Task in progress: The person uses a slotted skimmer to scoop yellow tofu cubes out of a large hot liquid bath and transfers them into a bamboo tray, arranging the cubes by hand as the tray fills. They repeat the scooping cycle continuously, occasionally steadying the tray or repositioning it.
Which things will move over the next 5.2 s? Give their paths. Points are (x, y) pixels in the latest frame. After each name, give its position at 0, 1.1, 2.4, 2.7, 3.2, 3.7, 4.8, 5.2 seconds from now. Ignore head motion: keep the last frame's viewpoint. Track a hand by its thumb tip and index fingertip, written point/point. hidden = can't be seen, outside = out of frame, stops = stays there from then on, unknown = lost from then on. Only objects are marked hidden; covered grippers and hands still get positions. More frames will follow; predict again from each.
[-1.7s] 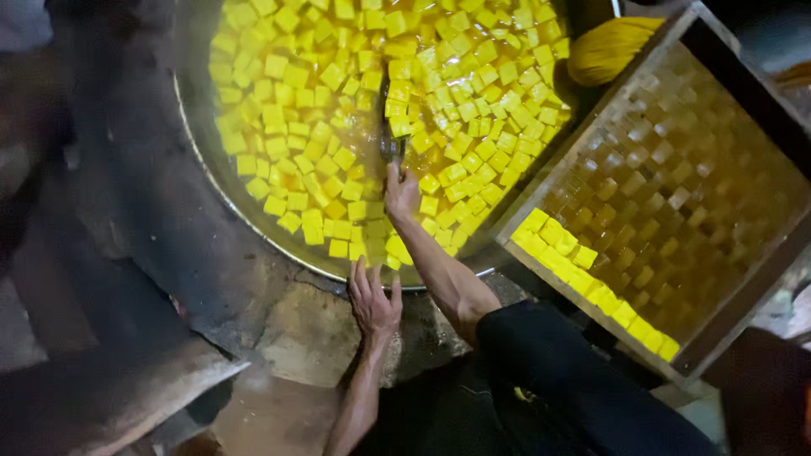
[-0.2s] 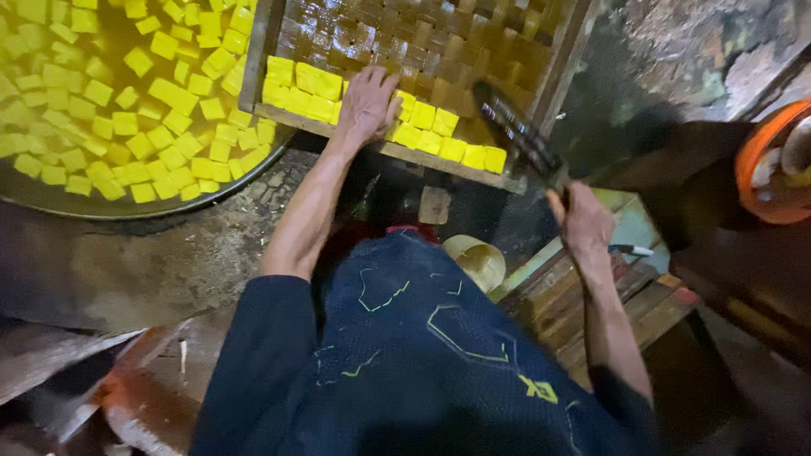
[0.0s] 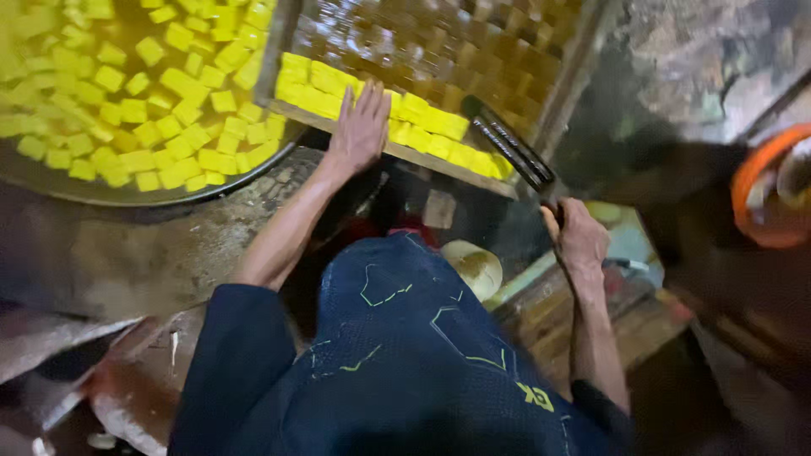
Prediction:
black slotted skimmer: (520, 155) (162, 26) (147, 64) (135, 14) (475, 139) (532, 165) (575, 209) (580, 192)
scoopful of yellow tofu cubes: hidden hidden (97, 35) outside (446, 114) (504, 148) (487, 148) (490, 145)
left hand: (388, 128)/(387, 97) (229, 182)/(197, 170) (229, 182)/(198, 171) (219, 181)/(192, 174) (219, 193)/(196, 182) (371, 147)/(360, 125) (513, 147)/(525, 133) (483, 145)/(507, 127)
right hand: (542, 209)/(558, 204) (182, 48)/(210, 50) (168, 85)/(191, 91) (201, 69)/(212, 61) (511, 181)/(528, 164) (574, 209)/(573, 189) (556, 263)/(558, 256) (573, 258)/(582, 248)

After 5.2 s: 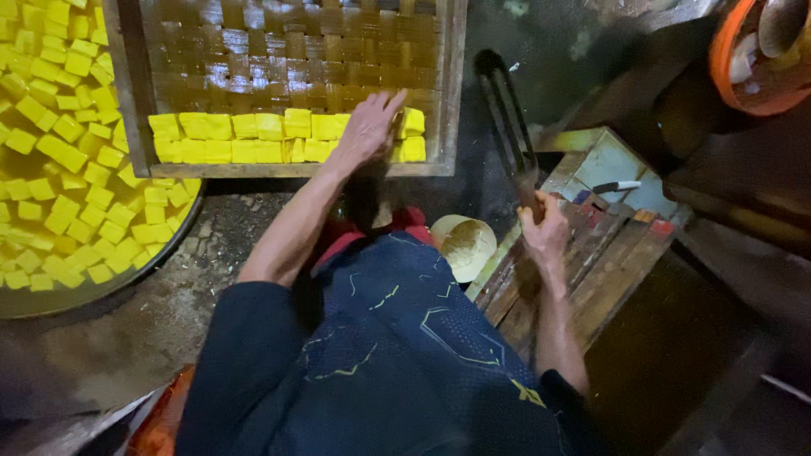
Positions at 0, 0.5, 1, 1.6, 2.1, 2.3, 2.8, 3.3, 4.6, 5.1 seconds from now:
black slotted skimmer: (512, 137) (486, 119) (428, 50) (149, 172) (87, 150) (79, 153) (25, 142) (92, 136) (301, 42) (337, 86)
left hand: (392, 125)/(408, 98) (315, 133)/(315, 122) (121, 257)/(116, 252) (152, 246)/(121, 246) (160, 250)/(131, 248) (162, 250)/(134, 248) (155, 252)/(129, 252) (159, 255)/(132, 254) (173, 151)/(142, 133) (194, 90)/(185, 56)
right hand: (526, 207)/(533, 193) (541, 163)/(542, 149) (484, 109)/(487, 92) (179, 184)/(206, 180) (112, 169)/(132, 159) (104, 172)/(127, 163) (68, 169)/(89, 169) (104, 148)/(134, 145) (352, 84)/(366, 73) (390, 131)/(400, 117)

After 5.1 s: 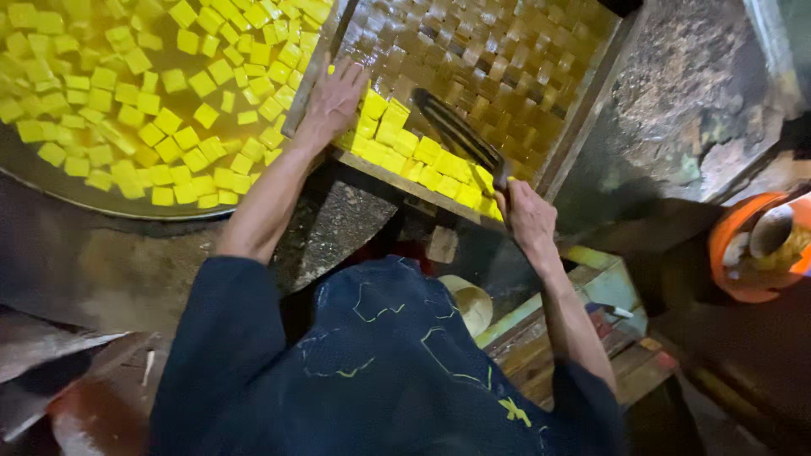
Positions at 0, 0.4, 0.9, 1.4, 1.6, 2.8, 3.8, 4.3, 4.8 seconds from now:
black slotted skimmer: (471, 144) (460, 118) (248, 137) (202, 95) (187, 99) (158, 15) (482, 137) (505, 167) (419, 80)
scoopful of yellow tofu cubes: (370, 104) (360, 90) (360, 90) (360, 90) (360, 90) (360, 90) (360, 90) (360, 90) hidden
scoopful of yellow tofu cubes: hidden hidden hidden hidden hidden outside (440, 138) (441, 139) hidden
left hand: (358, 94)/(369, 68) (235, 160)/(222, 134) (219, 190)/(182, 178) (238, 199)/(206, 188) (239, 200)/(206, 188) (228, 207)/(195, 195) (332, 160)/(317, 138) (432, 139)/(430, 114) (311, 140)/(295, 120)
right hand: (497, 197)/(511, 190) (486, 177)/(501, 171) (268, 150)/(291, 157) (215, 107)/(238, 108) (200, 110)/(225, 119) (210, 68)/(218, 80) (509, 181)/(521, 176) (531, 208)/(542, 202) (439, 153)/(440, 153)

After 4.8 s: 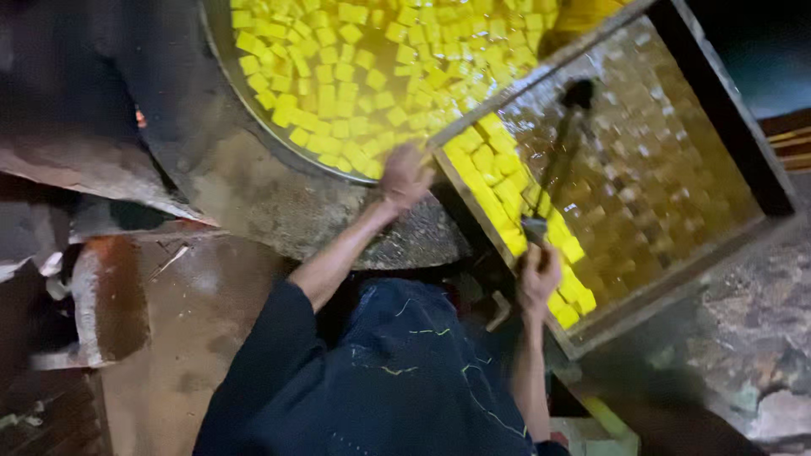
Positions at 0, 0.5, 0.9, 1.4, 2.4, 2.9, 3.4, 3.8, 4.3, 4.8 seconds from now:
black slotted skimmer: (550, 177) (387, 116) (384, 79) (411, 58) (398, 63) (580, 311) (620, 346) (654, 385) (630, 384) (483, 162)
scoopful of yellow tofu cubes: hidden hidden hidden outside (392, 10) (583, 274) (582, 305) (586, 308) (581, 298) (589, 283)
left hand: (435, 172)/(433, 150) (352, 175)/(338, 151) (359, 192)/(346, 169) (361, 194)/(350, 174) (345, 182)/(335, 165) (370, 185)/(367, 169) (524, 243)/(532, 229) (569, 294)/(585, 280) (577, 323)/(594, 306) (380, 169)/(373, 143)
right hand: (530, 246)/(530, 245) (395, 146)/(400, 171) (379, 104)/(376, 127) (401, 103)/(405, 112) (412, 119)/(417, 123) (586, 358)/(596, 361) (629, 400)/(645, 409) (634, 441)/(647, 451) (604, 444)/(614, 450) (482, 228)/(484, 232)

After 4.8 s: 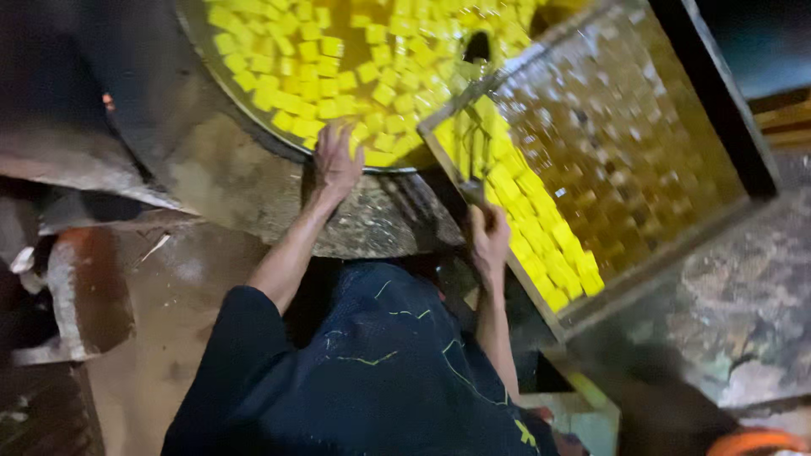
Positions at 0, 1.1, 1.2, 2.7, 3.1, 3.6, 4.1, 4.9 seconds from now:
black slotted skimmer: (475, 142) (327, 64) (319, 60) (332, 65) (399, 37) (547, 181) (534, 197) (355, 93)
scoopful of yellow tofu cubes: hidden hidden hidden (318, 23) outside (532, 141) (505, 138) (512, 130)
left hand: (369, 149)/(361, 121) (341, 169)/(328, 151) (340, 169)/(327, 150) (337, 177)/(323, 158) (323, 176)/(311, 158) (359, 131)/(353, 110) (495, 121)/(519, 107) (304, 157)/(283, 129)
right hand: (475, 210)/(476, 214) (342, 86)/(360, 88) (331, 78)/(349, 81) (345, 84)/(352, 95) (416, 102)/(419, 107) (553, 224)/(567, 225) (540, 250)/(553, 248) (368, 126)/(369, 151)

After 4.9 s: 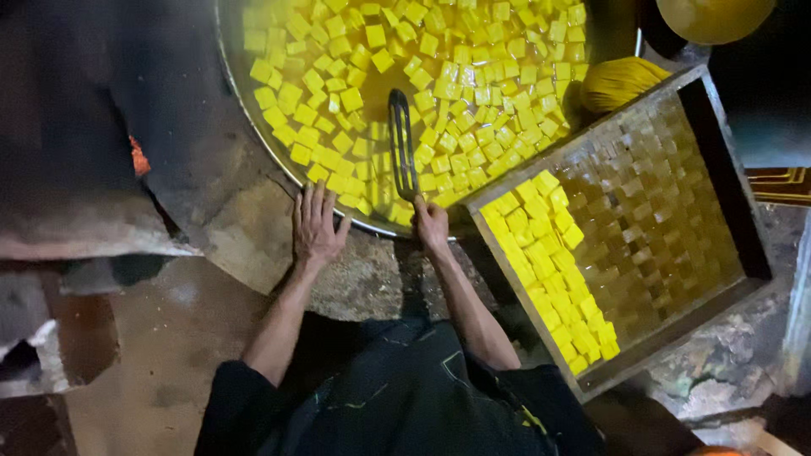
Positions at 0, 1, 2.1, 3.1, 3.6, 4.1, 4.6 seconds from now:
black slotted skimmer: (403, 155) (412, 132) (405, 92) (610, 311) (601, 336) (415, 150) (393, 120)
scoopful of yellow tofu cubes: hidden (417, 132) (395, 55) (564, 271) (568, 282) (590, 276) (590, 276)
left hand: (349, 215)/(329, 186) (352, 224)/(334, 198) (337, 222)/(320, 203) (558, 225)/(573, 205) (478, 246)/(488, 225) (345, 222)/(327, 194) (354, 238)/(333, 211)
right hand: (415, 188)/(412, 211) (420, 178)/(426, 186) (428, 154)/(426, 159) (611, 360)/(623, 365) (611, 387)/(627, 390) (439, 209)/(436, 218) (393, 141)/(396, 161)

